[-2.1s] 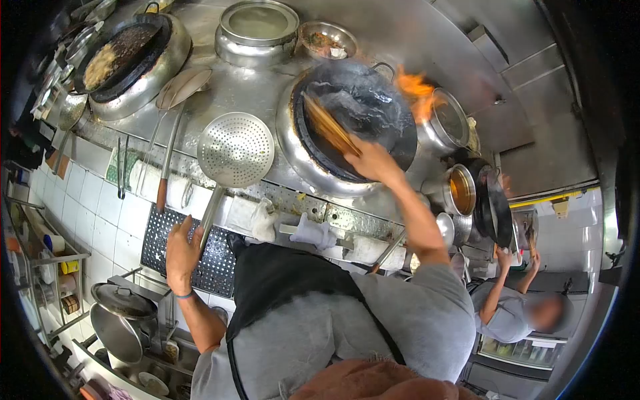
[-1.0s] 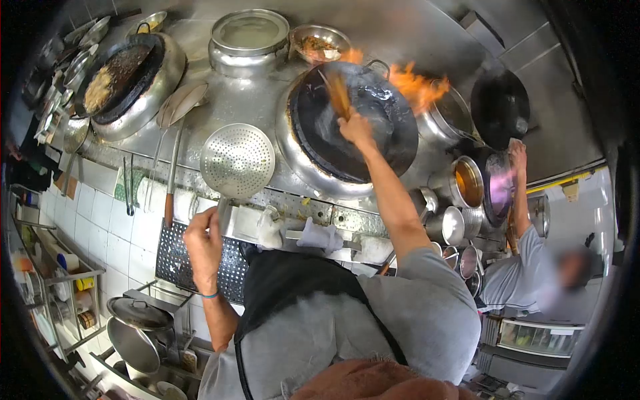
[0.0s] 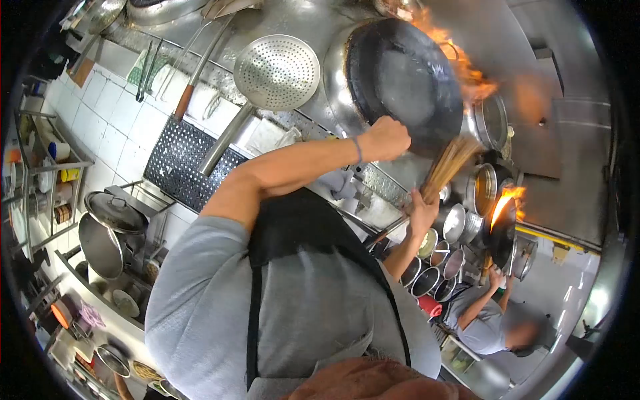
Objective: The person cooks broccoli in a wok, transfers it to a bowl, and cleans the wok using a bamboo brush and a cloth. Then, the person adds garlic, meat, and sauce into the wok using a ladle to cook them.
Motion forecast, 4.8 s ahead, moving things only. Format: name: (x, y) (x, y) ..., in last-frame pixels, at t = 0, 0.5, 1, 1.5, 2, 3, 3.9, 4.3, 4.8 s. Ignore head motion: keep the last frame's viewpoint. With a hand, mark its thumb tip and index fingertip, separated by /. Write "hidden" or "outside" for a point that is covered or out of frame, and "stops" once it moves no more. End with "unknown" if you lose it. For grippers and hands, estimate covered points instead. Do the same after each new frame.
black wok: (406, 85) (403, 91) (418, 80) (438, 61) (437, 51) (426, 85) stops
bamboo wok brush: (443, 174) (484, 191) (480, 188) (472, 198) (477, 198) (424, 59) (449, 83) (452, 109) (453, 87)
left hand: (394, 151)/(390, 147) (397, 166)/(391, 153) (420, 147)/(401, 135) (440, 126)/(414, 119) (445, 107)/(417, 109) (408, 144)/(397, 138) stops
right hand: (416, 190)/(432, 184) (444, 204)/(459, 202) (443, 204)/(457, 199) (441, 210)/(452, 207) (457, 217)/(456, 212) (416, 84)/(436, 79) (433, 96)/(451, 96) (444, 127)/(449, 118) (443, 103)/(458, 102)

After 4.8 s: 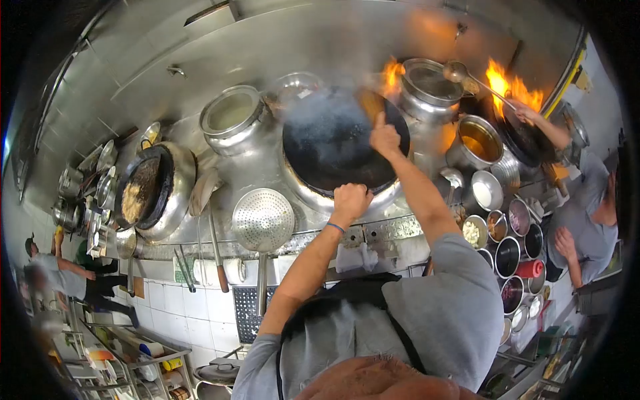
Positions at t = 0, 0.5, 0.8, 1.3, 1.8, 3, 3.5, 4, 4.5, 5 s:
black wok: (345, 140) (346, 140) (346, 139) (345, 140) (346, 141) (352, 136) (353, 157) (352, 140) stops
bamboo wok brush: (373, 108) (375, 111) (353, 128) (357, 116) (388, 108) (418, 226) stops
long steel ladle: (450, 198) (450, 198) (450, 198) (450, 198) (450, 198) (444, 226) (438, 224) (458, 221) (494, 216) (502, 196)
left hand: (370, 193)/(362, 195) (372, 192)/(363, 194) (371, 193)/(362, 194) (371, 192)/(362, 195) (372, 190)/(361, 196) (377, 201)/(372, 203) (388, 202)/(372, 205) (379, 188)/(365, 184) (381, 192)/(369, 185) (379, 189)/(368, 190)
right hand: (375, 130)/(384, 115) (369, 135)/(381, 118) (362, 147)/(363, 132) (364, 139)/(370, 127) (402, 124)/(406, 114) (424, 274)/(436, 258) (423, 267)/(434, 257) (443, 273)/(444, 269) (470, 272)/(473, 267) (489, 230)/(491, 221)

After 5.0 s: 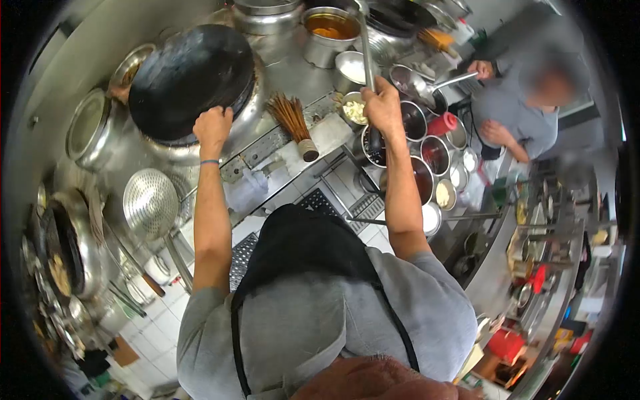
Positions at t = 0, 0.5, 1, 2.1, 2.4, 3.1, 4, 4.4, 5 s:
long steel ladle: (367, 55) (342, 40) (251, 75) (314, 117) (316, 125) stops
left hand: (229, 107)/(221, 114) (229, 110)/(221, 118) (224, 106)/(219, 115) (312, 203)/(310, 204) (300, 174)/(309, 178) (299, 179)/(303, 179) (241, 272)/(238, 266) (254, 219)/(247, 210) (261, 195)/(251, 184)
right hand: (366, 91)/(366, 83) (353, 70)/(355, 77) (277, 110)/(273, 93) (334, 170)/(338, 151) (338, 171)/(340, 156) (355, 111)/(352, 104) (349, 81)/(346, 78) (382, 90)/(387, 93) (394, 97)/(398, 97)

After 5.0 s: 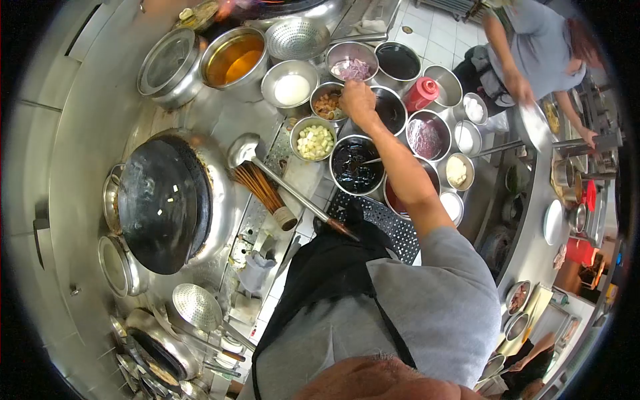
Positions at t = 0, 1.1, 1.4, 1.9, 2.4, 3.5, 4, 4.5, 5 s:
small metal spoon: (335, 99) (347, 97) (295, 149) (256, 227) (252, 232) (214, 159) hidden hidden hidden
brown ginger slices: hidden (337, 100) (292, 149) (269, 231) (267, 239) (172, 223) stops
left hand: (273, 263)/(260, 257) (284, 310)/(279, 304) (240, 318)/(243, 313) (236, 257)/(238, 248) (235, 258)/(236, 254) (188, 318)/(186, 306) (250, 277)/(252, 263) (356, 291)/(362, 282) (419, 337)/(424, 329)
right hand: (344, 96)/(350, 92) (363, 88)/(366, 96) (310, 131)/(320, 140) (257, 209)/(266, 210) (254, 217)/(263, 216) (236, 161)/(239, 157) (333, 150)/(333, 156) (408, 258)/(408, 252) (477, 317)/(476, 314)

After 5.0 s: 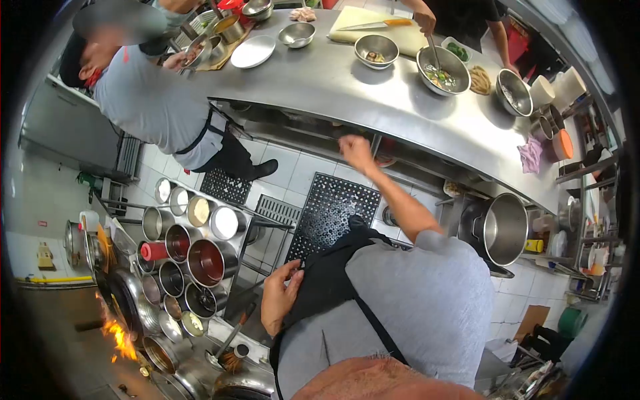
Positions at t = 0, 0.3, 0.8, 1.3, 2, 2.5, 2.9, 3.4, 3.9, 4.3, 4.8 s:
small steel mixing bowl: (376, 51) (375, 50) (358, 49) (238, 310) outside outside outside (236, 358) (293, 173) (321, 71) (321, 71)
mushrooms and pale vegetable strips: (375, 56) (375, 56) (357, 56) (244, 315) (251, 393) outside stops
left hand: (301, 273)/(298, 263) (325, 252)/(319, 242) (311, 265)/(306, 258) (254, 322)/(249, 311) outside outside outside (255, 372)/(252, 368) (286, 236)/(282, 231) (298, 277)/(298, 275) (291, 327)/(284, 326)
right hand: (342, 140)/(341, 141) (376, 68)/(378, 60) (374, 68)/(373, 64) (269, 292)/(261, 296) (263, 308)/(261, 306) (266, 293)/(265, 292) (273, 279)/(271, 279) (274, 279)/(271, 277) (316, 173)/(315, 175) (320, 102)/(319, 106) (239, 320)/(227, 320)

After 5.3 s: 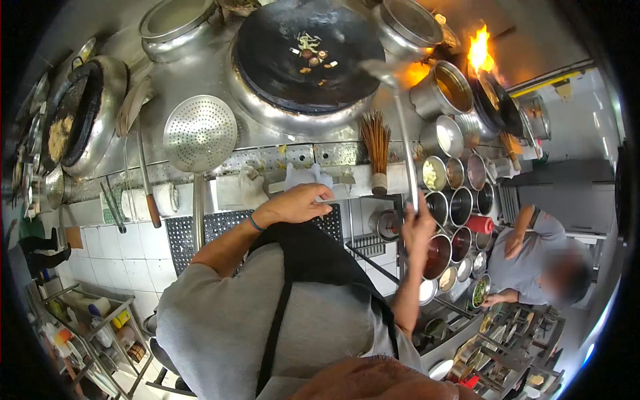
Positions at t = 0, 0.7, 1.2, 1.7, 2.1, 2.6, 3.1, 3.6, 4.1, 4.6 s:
long steel ladle: (405, 140) (346, 81) (375, 148) (422, 313) (427, 352) (436, 346) (448, 328) (454, 333) (462, 326) (466, 338)
mushrooms and pale vegetable strips: (310, 51) (312, 53) (336, 77) (336, 77) hidden hidden hidden hidden hidden hidden
left hand: (328, 211)/(328, 197) (329, 205)/(331, 192) (357, 227)/(354, 219) (403, 337)/(405, 330) (414, 374)/(426, 371) (433, 357)/(432, 352) (454, 344)/(452, 343) (464, 356)/(462, 354) (470, 351)/(468, 350) (476, 356)/(474, 356)
right hand: (409, 204)/(419, 190) (376, 123)/(378, 105) (389, 228)/(393, 226) (385, 335)/(375, 340) (412, 358)/(411, 355) (432, 342)/(432, 339) (455, 365)/(456, 361) (481, 347)/(483, 345) (475, 361)/(472, 361) (466, 368)/(465, 364)

